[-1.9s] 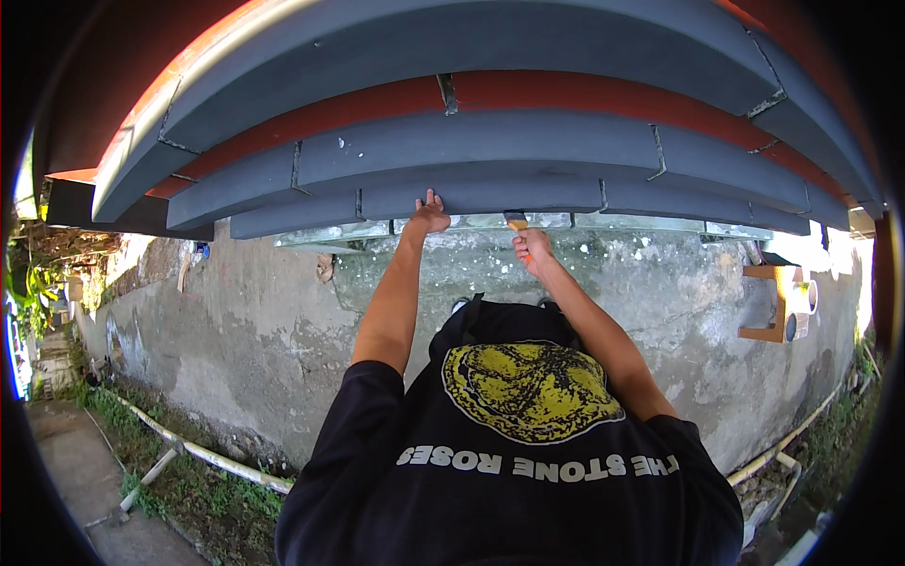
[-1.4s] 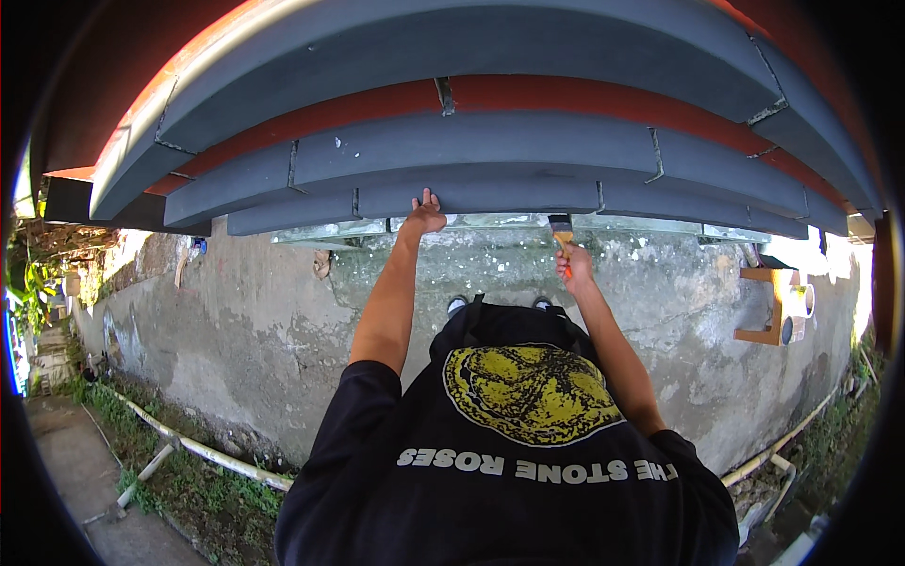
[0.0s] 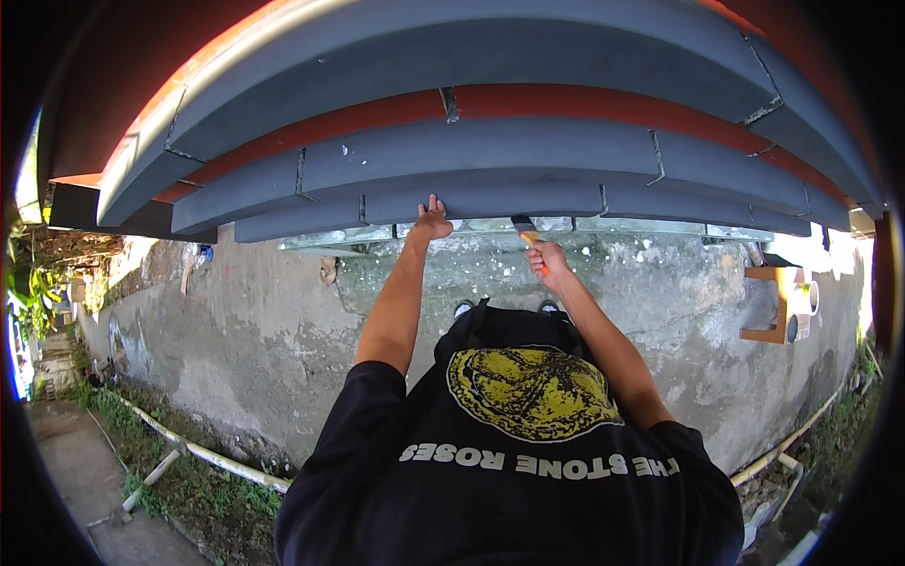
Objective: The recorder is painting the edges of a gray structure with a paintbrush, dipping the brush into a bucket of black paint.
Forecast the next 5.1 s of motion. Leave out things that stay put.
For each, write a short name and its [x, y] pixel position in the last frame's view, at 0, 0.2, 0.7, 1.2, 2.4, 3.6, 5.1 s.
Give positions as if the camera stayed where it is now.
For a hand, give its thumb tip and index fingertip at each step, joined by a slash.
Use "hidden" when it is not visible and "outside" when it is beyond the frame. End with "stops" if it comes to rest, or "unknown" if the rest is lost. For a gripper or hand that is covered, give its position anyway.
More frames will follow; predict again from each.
paintbrush with wooden handle: [529, 236] [559, 233] [570, 243] [530, 232] [552, 244] [542, 241] [527, 232]
right hand: [535, 243]/[530, 241] [560, 239]/[555, 235] [576, 257]/[573, 254] [541, 246]/[542, 237] [559, 256]/[555, 251] [540, 248]/[537, 247] [531, 239]/[523, 240]

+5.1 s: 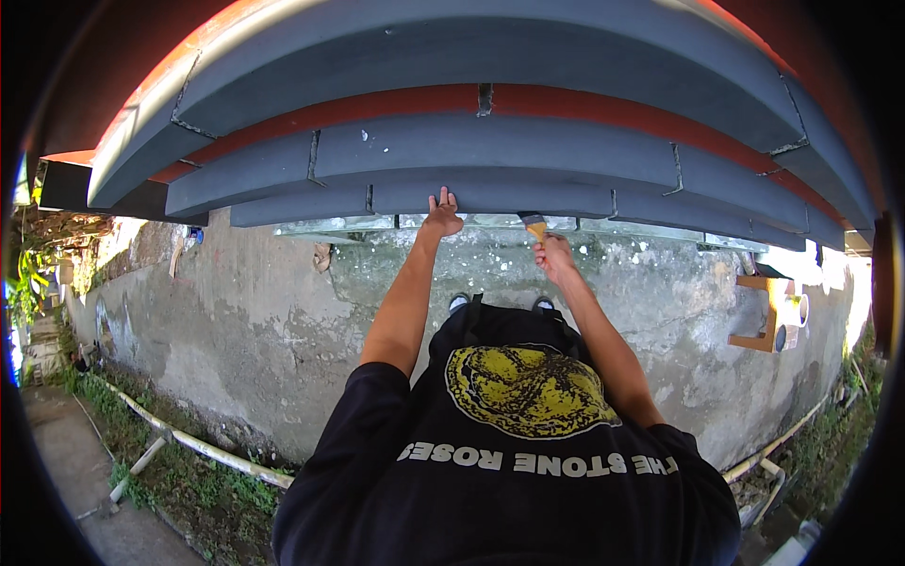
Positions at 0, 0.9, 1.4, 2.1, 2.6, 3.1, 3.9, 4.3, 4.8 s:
paintbrush with wooden handle: [537, 229] [560, 235] [557, 237] [534, 229] [524, 233] [517, 228] [549, 234] [519, 238] [521, 233]
right hand: [541, 237]/[533, 237] [557, 243]/[551, 240] [556, 241]/[548, 238] [543, 239]/[537, 237] [538, 240]/[530, 239] [529, 237]/[522, 237] [551, 243]/[546, 240] [534, 247]/[528, 242] [524, 243]/[519, 242]

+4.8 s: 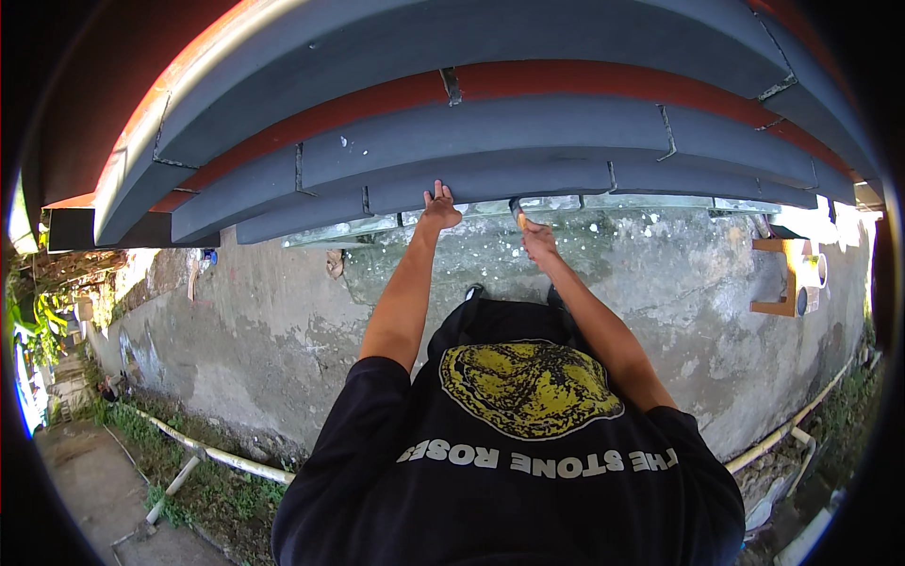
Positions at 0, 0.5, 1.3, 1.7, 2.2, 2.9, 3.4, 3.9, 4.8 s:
paintbrush with wooden handle: [520, 218] [558, 218] [521, 227] [568, 219] [509, 216] [518, 216] [521, 221] [530, 221] [514, 223]
right hand: [525, 228]/[520, 226] [556, 228]/[557, 219] [533, 235]/[531, 239] [558, 226]/[559, 226] [506, 224]/[504, 223] [520, 225]/[516, 226] [523, 227]/[522, 226] [535, 229]/[528, 225] [522, 233]/[511, 231]

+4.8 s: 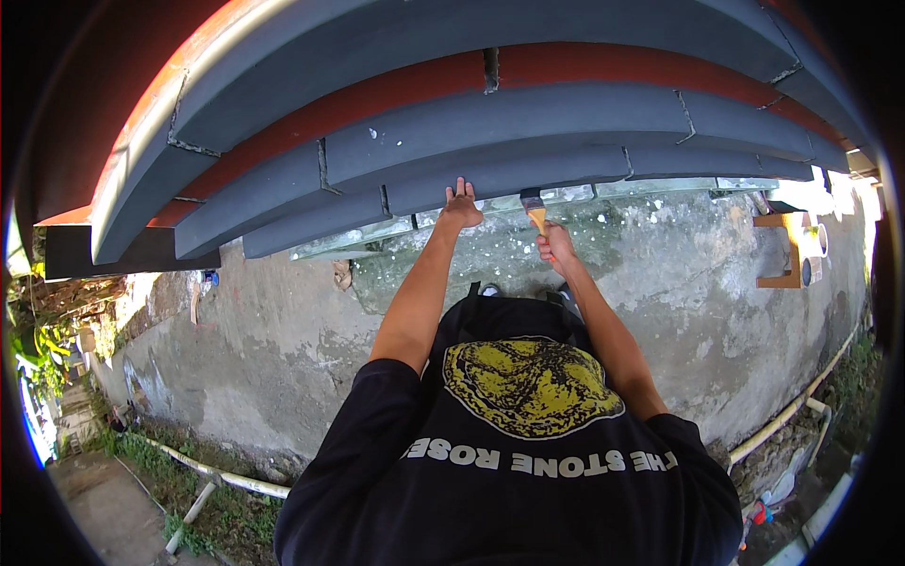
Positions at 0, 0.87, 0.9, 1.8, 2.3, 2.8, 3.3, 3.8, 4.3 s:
paintbrush with wooden handle: [537, 215] [539, 220] [545, 219] [573, 215] [571, 209] [558, 207] [571, 207] [609, 207] [615, 211]
right hand: [547, 224]/[535, 223] [550, 231]/[545, 229] [557, 229]/[551, 228] [569, 225]/[563, 224] [570, 221]/[565, 221] [564, 221]/[561, 209] [563, 220]/[564, 210] [610, 220]/[610, 206] [607, 226]/[604, 217]

